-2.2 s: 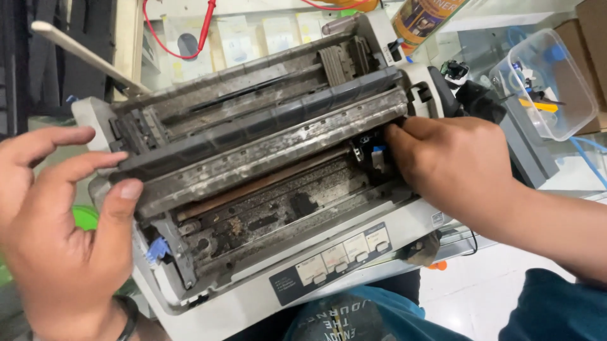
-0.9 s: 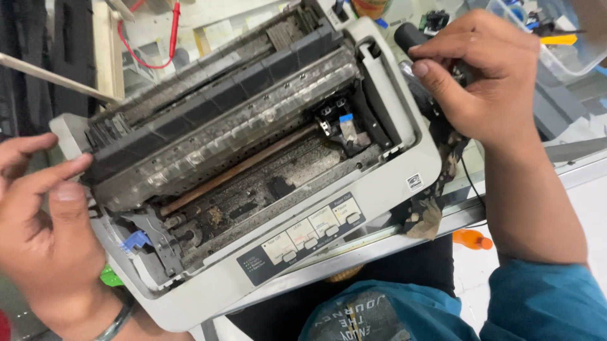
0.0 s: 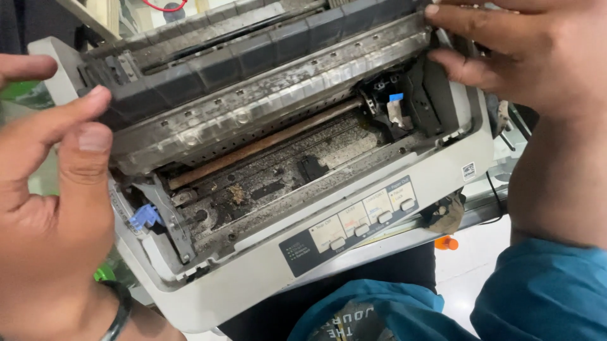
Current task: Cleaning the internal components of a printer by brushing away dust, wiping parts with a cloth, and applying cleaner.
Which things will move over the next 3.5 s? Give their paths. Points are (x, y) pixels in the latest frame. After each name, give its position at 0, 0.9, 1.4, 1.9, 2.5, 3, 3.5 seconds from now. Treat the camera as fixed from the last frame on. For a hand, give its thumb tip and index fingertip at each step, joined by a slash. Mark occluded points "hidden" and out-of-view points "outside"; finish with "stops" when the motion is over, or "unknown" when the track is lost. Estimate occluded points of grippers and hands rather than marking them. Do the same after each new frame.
long gray printer paper guide: (266, 81) (280, 66) (275, 80) (293, 48) (287, 52) (282, 48) (283, 48)
left hand: (89, 122)/(102, 95) (69, 124)/(90, 85) (118, 181)/(93, 152) (126, 174)/(115, 149) (53, 142)/(82, 117) (62, 123)/(79, 112) (65, 106)/(76, 100)

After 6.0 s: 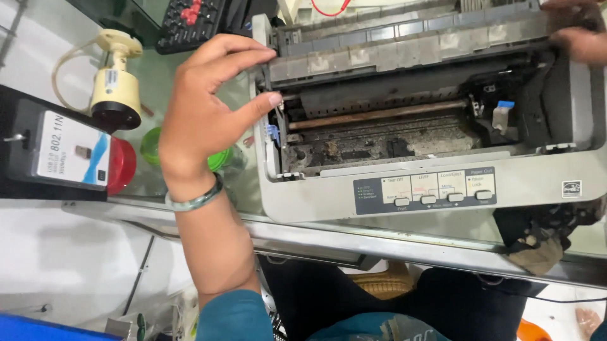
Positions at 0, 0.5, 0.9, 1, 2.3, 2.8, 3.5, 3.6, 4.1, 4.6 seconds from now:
long gray printer paper guide: (410, 45) (407, 63) (397, 34) (429, 17) (444, 16) outside (415, 5) (395, 19) (374, 57) (342, 58)
left hand: (283, 93)/(275, 55) (293, 118)/(278, 84) (271, 57)/(255, 22) (260, 40)/(255, 15) (284, 54)/(276, 18) (285, 56)/(276, 25) (267, 16)/outside (255, 39)/outside (271, 118)/(259, 85) (261, 91)/(241, 77)

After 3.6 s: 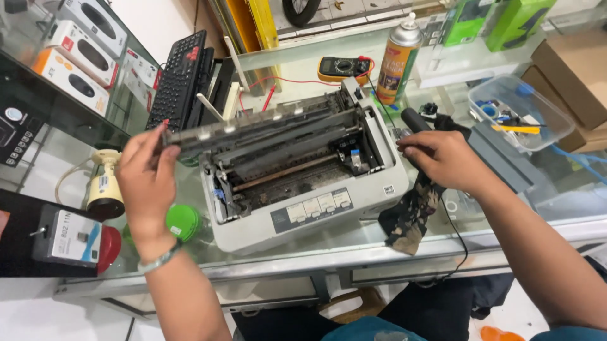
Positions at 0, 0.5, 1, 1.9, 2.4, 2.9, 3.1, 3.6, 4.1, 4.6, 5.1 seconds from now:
long gray printer paper guide: (251, 126) (255, 143) (244, 145) (252, 106) (225, 55) (240, 26) (256, 15) (230, 6) (217, 10) (229, 15) (241, 67)
red-tipped wooden paintbrush: hidden hidden hidden (402, 100) outside (261, 12) (241, 4) outside outside outside (307, 11)
left hand: (177, 148)/(165, 128) (197, 186)/(188, 169) (191, 172)/(180, 167) (167, 147)/(191, 153) (175, 101)/(191, 108) (206, 55)/(218, 56) (206, 43)/(218, 44) (202, 22)/(208, 27) (185, 31)/(192, 35) (197, 27)/(198, 33) (222, 79)/(229, 81)
right hand: (408, 147)/(399, 141) (360, 31)/(358, 27) (430, 121)/(424, 117) (411, 106)/(410, 100) outside/(419, 2) outside outside outside outside outside outside

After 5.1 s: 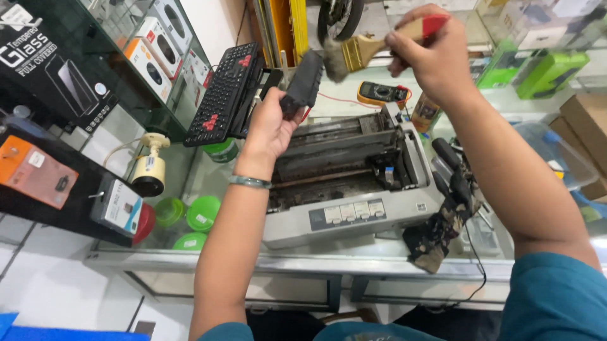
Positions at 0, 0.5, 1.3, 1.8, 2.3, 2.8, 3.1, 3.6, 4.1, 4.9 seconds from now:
long gray printer paper guide: (303, 83) (316, 96) (314, 124) (318, 160) (306, 189) (326, 172) (306, 171) (313, 167) (310, 163) (321, 162)
red-tipped wooden paintbrush: (379, 45) (349, 83) (324, 104) (324, 120) (339, 142) (392, 84) (318, 136) (351, 93) (360, 68) (362, 73)
left hand: (284, 91)/(289, 93) (295, 111)/(309, 114) (271, 133)/(273, 137) (274, 179)/(280, 185) (270, 201)/(283, 207) (273, 207)/(288, 204) (271, 201)/(283, 194) (276, 201)/(291, 189) (274, 197)/(287, 186) (285, 197)/(292, 182)
right hand: (389, 32)/(399, 29) (355, 70)/(364, 81) (334, 78)/(337, 94) (325, 91)/(341, 109) (345, 120)/(347, 133) (375, 71)/(388, 79) (320, 109)/(321, 121) (343, 72)/(350, 77) (354, 55)/(361, 71) (358, 54)/(372, 65)

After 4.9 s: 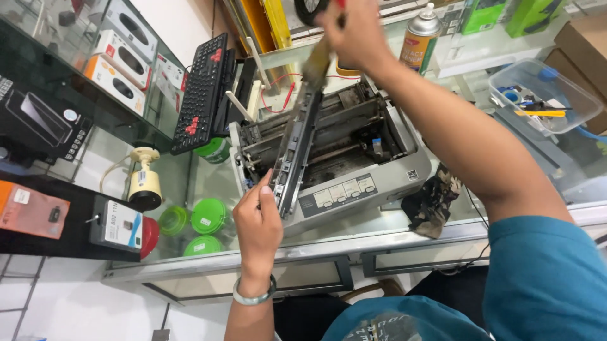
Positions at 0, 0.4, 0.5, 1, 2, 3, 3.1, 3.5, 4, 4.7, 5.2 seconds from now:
long gray printer paper guide: (297, 147) (295, 145) (296, 147) (287, 138) (289, 135) (293, 135) (294, 133) (288, 138) (304, 143) (311, 137) (303, 142)
red-tipped wooden paintbrush: (324, 45) (343, 26) (327, 38) (363, 21) (335, 167) (336, 133) (322, 175) (353, 103) (401, 84) (326, 150) (352, 143)
left hand: (265, 189)/(273, 173) (262, 190)/(269, 172) (261, 189)/(268, 172) (258, 191)/(259, 168) (251, 184)/(260, 165) (251, 187)/(262, 170) (250, 187)/(261, 171) (252, 186)/(259, 170) (281, 195)/(254, 173) (289, 193)/(268, 180) (273, 188)/(239, 176)
right hand: (315, 26)/(332, 35) (333, 14)/(346, 18) (327, 25)/(327, 36) (364, 14)/(370, 31) (363, 194)/(347, 180) (351, 167)/(338, 163) (346, 191)/(331, 185) (371, 116)/(359, 121) (401, 84)/(399, 78) (337, 148)/(335, 152) (356, 152)/(350, 144)

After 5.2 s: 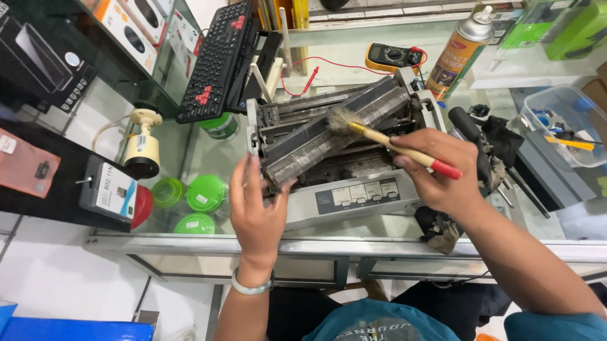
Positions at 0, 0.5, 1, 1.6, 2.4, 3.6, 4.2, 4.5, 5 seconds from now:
long gray printer paper guide: (334, 133) (322, 127) (322, 128) (322, 126) (319, 137) (317, 133) (311, 129) (321, 124) (338, 122)
red-tipped wooden paintbrush: (391, 143) (316, 173) (293, 181) (306, 158) (409, 81) (396, 77) (363, 96) (537, 56) (504, 73)
left hand: (292, 177)/(259, 159) (283, 180)/(251, 157) (278, 180)/(254, 166) (277, 180)/(255, 167) (281, 178)/(259, 168) (277, 175)/(258, 164) (279, 175)/(263, 160) (276, 163)/(248, 136) (270, 153)/(264, 134)
right hand: (393, 153)/(388, 144) (334, 190)/(324, 179) (322, 199)/(304, 182) (329, 170)/(319, 164) (403, 83)/(401, 83) (406, 67)/(404, 76) (378, 82)/(370, 90) (558, 40)/(550, 49) (509, 81)/(507, 73)

